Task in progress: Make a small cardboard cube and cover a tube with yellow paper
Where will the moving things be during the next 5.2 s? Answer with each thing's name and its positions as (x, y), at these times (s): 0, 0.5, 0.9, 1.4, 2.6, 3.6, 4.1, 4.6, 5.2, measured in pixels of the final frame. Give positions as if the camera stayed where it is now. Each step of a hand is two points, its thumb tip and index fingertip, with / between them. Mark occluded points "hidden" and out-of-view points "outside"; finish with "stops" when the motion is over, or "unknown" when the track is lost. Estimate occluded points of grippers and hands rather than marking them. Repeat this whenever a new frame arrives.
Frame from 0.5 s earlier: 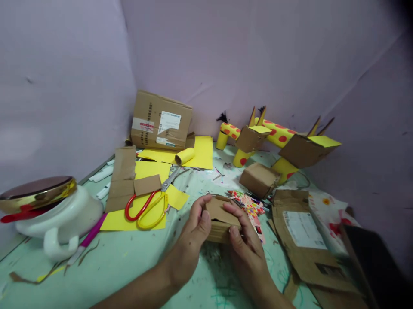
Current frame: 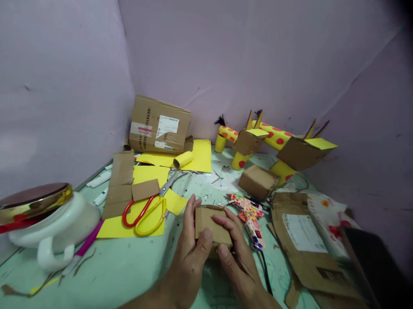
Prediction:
plain folded cardboard strip: (212, 224) (215, 228) (218, 230) (218, 236) (219, 223) (220, 226) (222, 232) (220, 224) (218, 215)
folded cardboard strip with red-and-white tape: (215, 248) (224, 251) (229, 256) (230, 264) (213, 253) (220, 253) (222, 261) (219, 250) (220, 240)
left hand: (205, 224)/(192, 199) (208, 231)/(196, 204) (210, 233)/(196, 206) (212, 238)/(201, 209) (201, 204)/(217, 198) unknown
right hand: (220, 246)/(216, 220) (216, 246)/(225, 208) (219, 248)/(232, 208) (218, 253)/(227, 213) unknown

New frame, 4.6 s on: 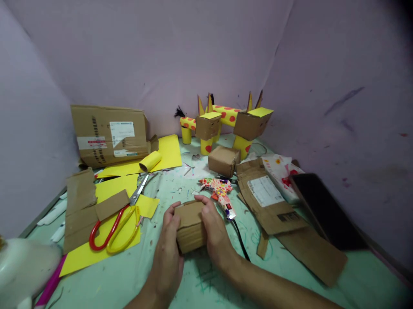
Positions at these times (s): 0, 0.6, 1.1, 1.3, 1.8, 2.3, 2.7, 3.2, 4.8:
plain folded cardboard strip: (190, 214) (186, 207) (181, 198) (180, 201) (170, 211) (154, 199) (160, 204) stops
folded cardboard strip with red-and-white tape: (192, 238) (191, 229) (186, 217) (185, 220) (182, 237) (177, 226) (188, 228) (189, 226) (188, 222)
floral-patterned hot glue gun: (219, 191) (219, 191) (219, 191) (219, 191) (219, 191) (219, 191) (219, 191) (219, 190) (233, 218)
left hand: (176, 210)/(179, 202) (162, 208)/(157, 195) (178, 228)/(173, 235) (170, 228)/(167, 238) (165, 218)/(165, 204) (153, 205)/(146, 193) (186, 252)/(189, 229) (185, 244)/(192, 250) (183, 248)/(192, 233)
right hand: (204, 206)/(195, 199) (203, 198)/(195, 192) (201, 193)/(194, 187) (200, 194)/(192, 190) (188, 205)/(184, 196) (206, 228)/(188, 210) (203, 231)/(196, 220) (219, 203)/(229, 208) (237, 211)/(235, 239)

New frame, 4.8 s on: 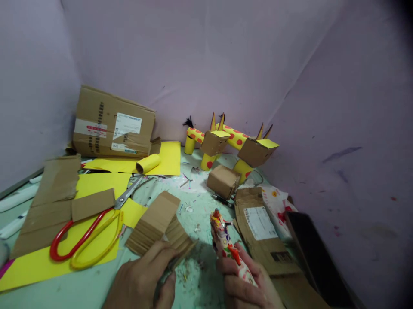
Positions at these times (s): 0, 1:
floral-patterned hot glue gun: (227, 246) (234, 241)
left hand: (168, 274)/(182, 256) (172, 265)/(187, 254)
right hand: (231, 238)/(229, 274) (221, 278)/(216, 252)

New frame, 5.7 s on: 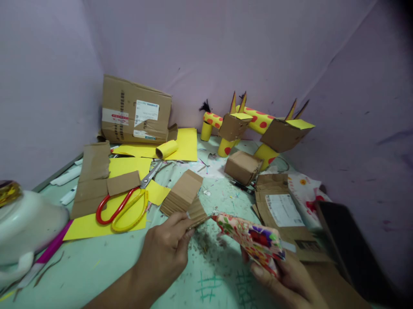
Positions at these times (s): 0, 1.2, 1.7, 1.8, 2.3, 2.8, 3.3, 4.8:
plain folded cardboard strip: (185, 188) (185, 188) (185, 188) (185, 188) (185, 188) (185, 188) (185, 188) (197, 200)
folded cardboard strip with red-and-white tape: (196, 215) (196, 215) (196, 215) (196, 215) (196, 215) (197, 217) (195, 215) (193, 224)
floral-patterned hot glue gun: (252, 238) hidden (252, 237) (251, 239) (251, 231) (230, 186) stops
left hand: (188, 228)/(198, 227) (189, 229)/(200, 225) (188, 228)/(198, 225) (188, 229)/(199, 226) (188, 227)/(197, 226) (187, 228)/(194, 229) (188, 226)/(194, 230) (201, 185)/(196, 191)

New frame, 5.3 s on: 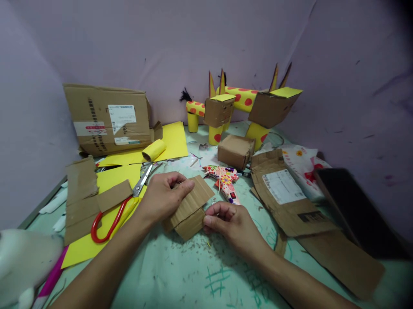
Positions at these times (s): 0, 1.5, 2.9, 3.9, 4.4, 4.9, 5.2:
plain folded cardboard strip: (192, 199) (192, 200) (197, 201) stops
right hand: (200, 219)/(206, 220) (200, 220)/(206, 220) (202, 219)/(208, 219) (203, 219)/(208, 223) (196, 227)/(205, 218) (193, 223)/(204, 226) (195, 222)/(206, 227)

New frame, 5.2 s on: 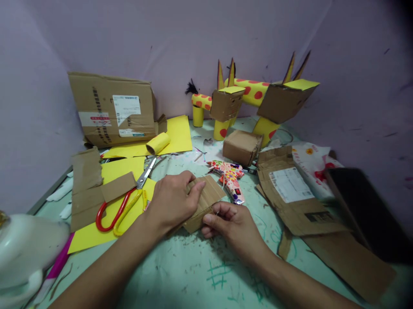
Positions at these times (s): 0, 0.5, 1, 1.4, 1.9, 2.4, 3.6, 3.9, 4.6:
folded cardboard strip with red-and-white tape: (196, 221) (196, 222) (196, 223) (196, 223) (209, 210) (203, 219) (205, 223) (206, 227) (210, 225)
left hand: (201, 182)/(195, 188) (203, 184)/(198, 189) (203, 185)/(199, 190) (204, 185)/(199, 188) (178, 178)/(173, 165) (175, 208)/(175, 205) (183, 213)/(176, 216) (189, 215)/(184, 213) (189, 213)/(178, 215)
right hand: (199, 216)/(209, 221) (199, 219)/(209, 222) (202, 219)/(208, 224) (202, 220)/(208, 223) (212, 207)/(218, 212) (208, 219)/(218, 221) (206, 223)/(208, 223) (202, 231)/(198, 222) (205, 228)/(201, 219)

